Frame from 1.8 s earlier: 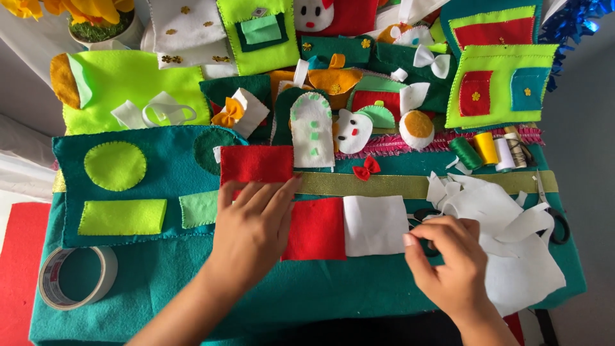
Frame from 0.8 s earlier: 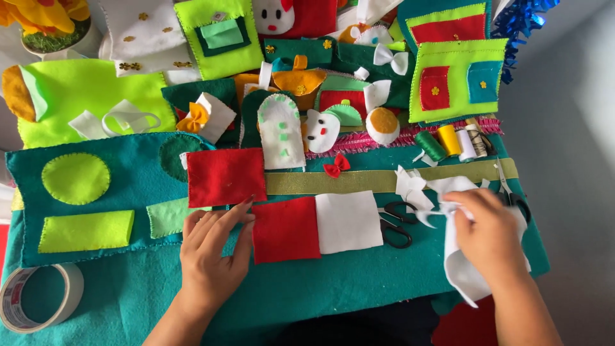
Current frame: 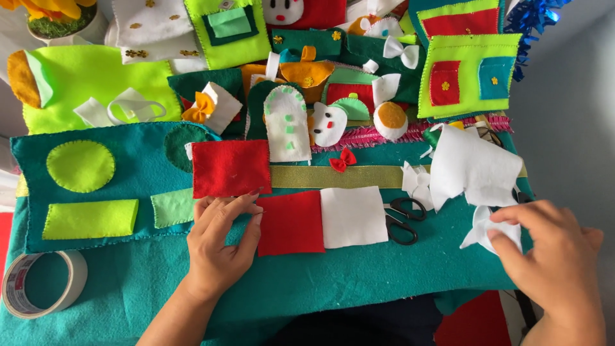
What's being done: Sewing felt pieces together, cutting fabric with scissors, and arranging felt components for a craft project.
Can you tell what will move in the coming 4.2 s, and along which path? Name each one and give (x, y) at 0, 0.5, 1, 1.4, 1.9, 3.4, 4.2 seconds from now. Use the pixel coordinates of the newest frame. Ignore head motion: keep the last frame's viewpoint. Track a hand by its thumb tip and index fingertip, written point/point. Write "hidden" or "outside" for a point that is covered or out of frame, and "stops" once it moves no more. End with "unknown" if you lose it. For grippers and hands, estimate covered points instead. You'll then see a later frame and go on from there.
large white felt sheet: (471, 171) (475, 159) (538, 186) (488, 215) (479, 227) stops
bunch of small white felt scraps: (416, 184) (416, 184) (416, 184) (416, 184) (495, 168) (480, 208) (480, 208)
left hand: (256, 212)/(255, 200) (248, 212)/(248, 196) (254, 215)/(253, 201) (254, 214)/(253, 197) (259, 217)/(256, 194) (275, 233)/(274, 202) (284, 229)/(266, 185)
right hand: (496, 228)/(495, 225) (480, 179)/(488, 155) (562, 217)/(554, 200) (458, 223)/(461, 198) (475, 165)/(484, 156) (372, 202)/(367, 198) (388, 203)/(380, 202)

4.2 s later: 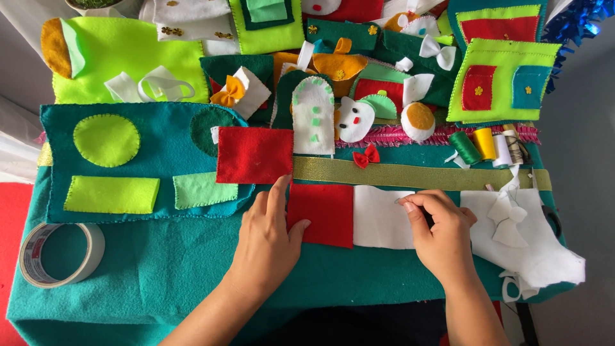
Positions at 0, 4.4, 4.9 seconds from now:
red and white felt panel: (354, 216) (358, 199) (358, 199)
left hand: (304, 222)/(290, 176) (354, 242)/(349, 236) (355, 244)/(351, 238)

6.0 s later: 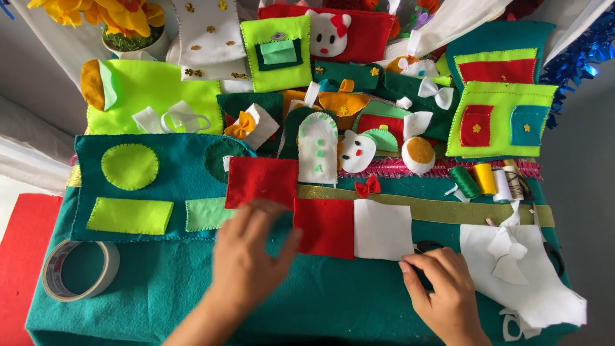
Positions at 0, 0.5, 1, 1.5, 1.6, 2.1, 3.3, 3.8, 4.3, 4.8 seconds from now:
left hand: (298, 232)/(283, 211) (246, 195)/(236, 169) (229, 191)/(241, 187) (245, 195)/(239, 181) (245, 195)/(238, 180) (250, 197)/(250, 200) (250, 196)/(250, 208) (250, 196)/(251, 207) (248, 196)/(248, 204) (248, 197)/(248, 202)
right hand: (403, 267)/(406, 259) (412, 274)/(412, 273) (416, 272)/(416, 267) (412, 270)/(411, 265) (412, 271)/(411, 265) (413, 200)/(412, 197) (404, 178)/(397, 178) (397, 180)/(389, 179) stops

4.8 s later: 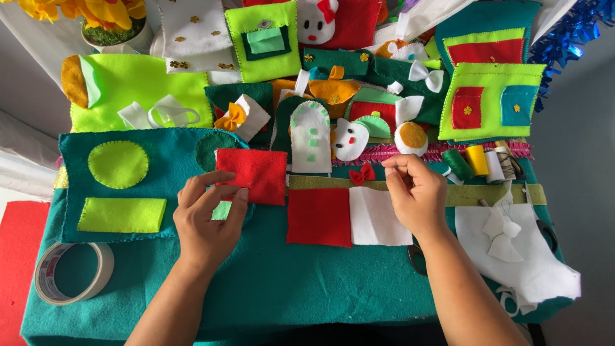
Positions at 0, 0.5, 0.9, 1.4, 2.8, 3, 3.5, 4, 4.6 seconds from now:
left hand: (242, 189)/(242, 194) (241, 190)/(242, 195) (241, 190)/(242, 195) (241, 190)/(242, 195) (243, 191)/(244, 196) (229, 189)/(232, 186) (145, 195)/(153, 194) (129, 247)/(41, 226) (120, 241)/(39, 231)
right hand: (391, 167)/(383, 166) (391, 167)/(383, 166) (392, 167)/(383, 166) (392, 167)/(383, 166) (390, 167)/(382, 167) (389, 167)/(380, 167) (492, 162)/(497, 155) (610, 261)/(598, 270) (400, 221)/(395, 214)

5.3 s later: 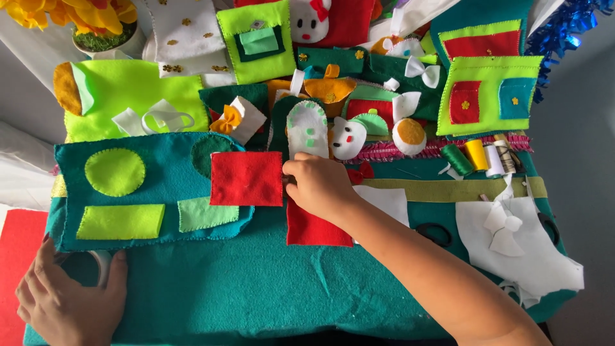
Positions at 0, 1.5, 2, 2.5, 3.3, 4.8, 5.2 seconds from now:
small white felt tab: (285, 180) (299, 195) (301, 198) (301, 198) (301, 198) (310, 185) (308, 184)
left hand: (117, 250)/(44, 241) (298, 235)/(294, 225) (297, 235)/(290, 222) (298, 237)/(293, 226) (348, 292)/(348, 240) stops
right hand: (289, 182)/(290, 180) (299, 203)/(302, 189) (328, 170)/(325, 166) (602, 204)/(576, 190) (320, 199)/(317, 199) (318, 189)/(314, 183) (316, 191)/(311, 181)

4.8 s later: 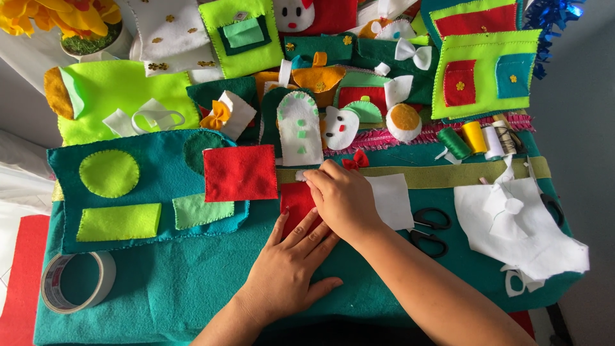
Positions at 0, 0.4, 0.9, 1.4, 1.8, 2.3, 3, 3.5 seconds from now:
left hand: (342, 280)/(341, 231) (343, 280)/(342, 231) (342, 280)/(341, 231) (341, 280)/(341, 232) (337, 281)/(337, 233) (319, 262)/(338, 235) (326, 246)/(338, 217) (325, 244)/(339, 217)
right hand: (309, 179)/(306, 174) (308, 181)/(302, 172) (306, 187)/(304, 172) (320, 169)/(318, 165) (403, 142)/(402, 132) (541, 58)/(544, 57) (448, 82)/(465, 72) (451, 84)/(463, 77)

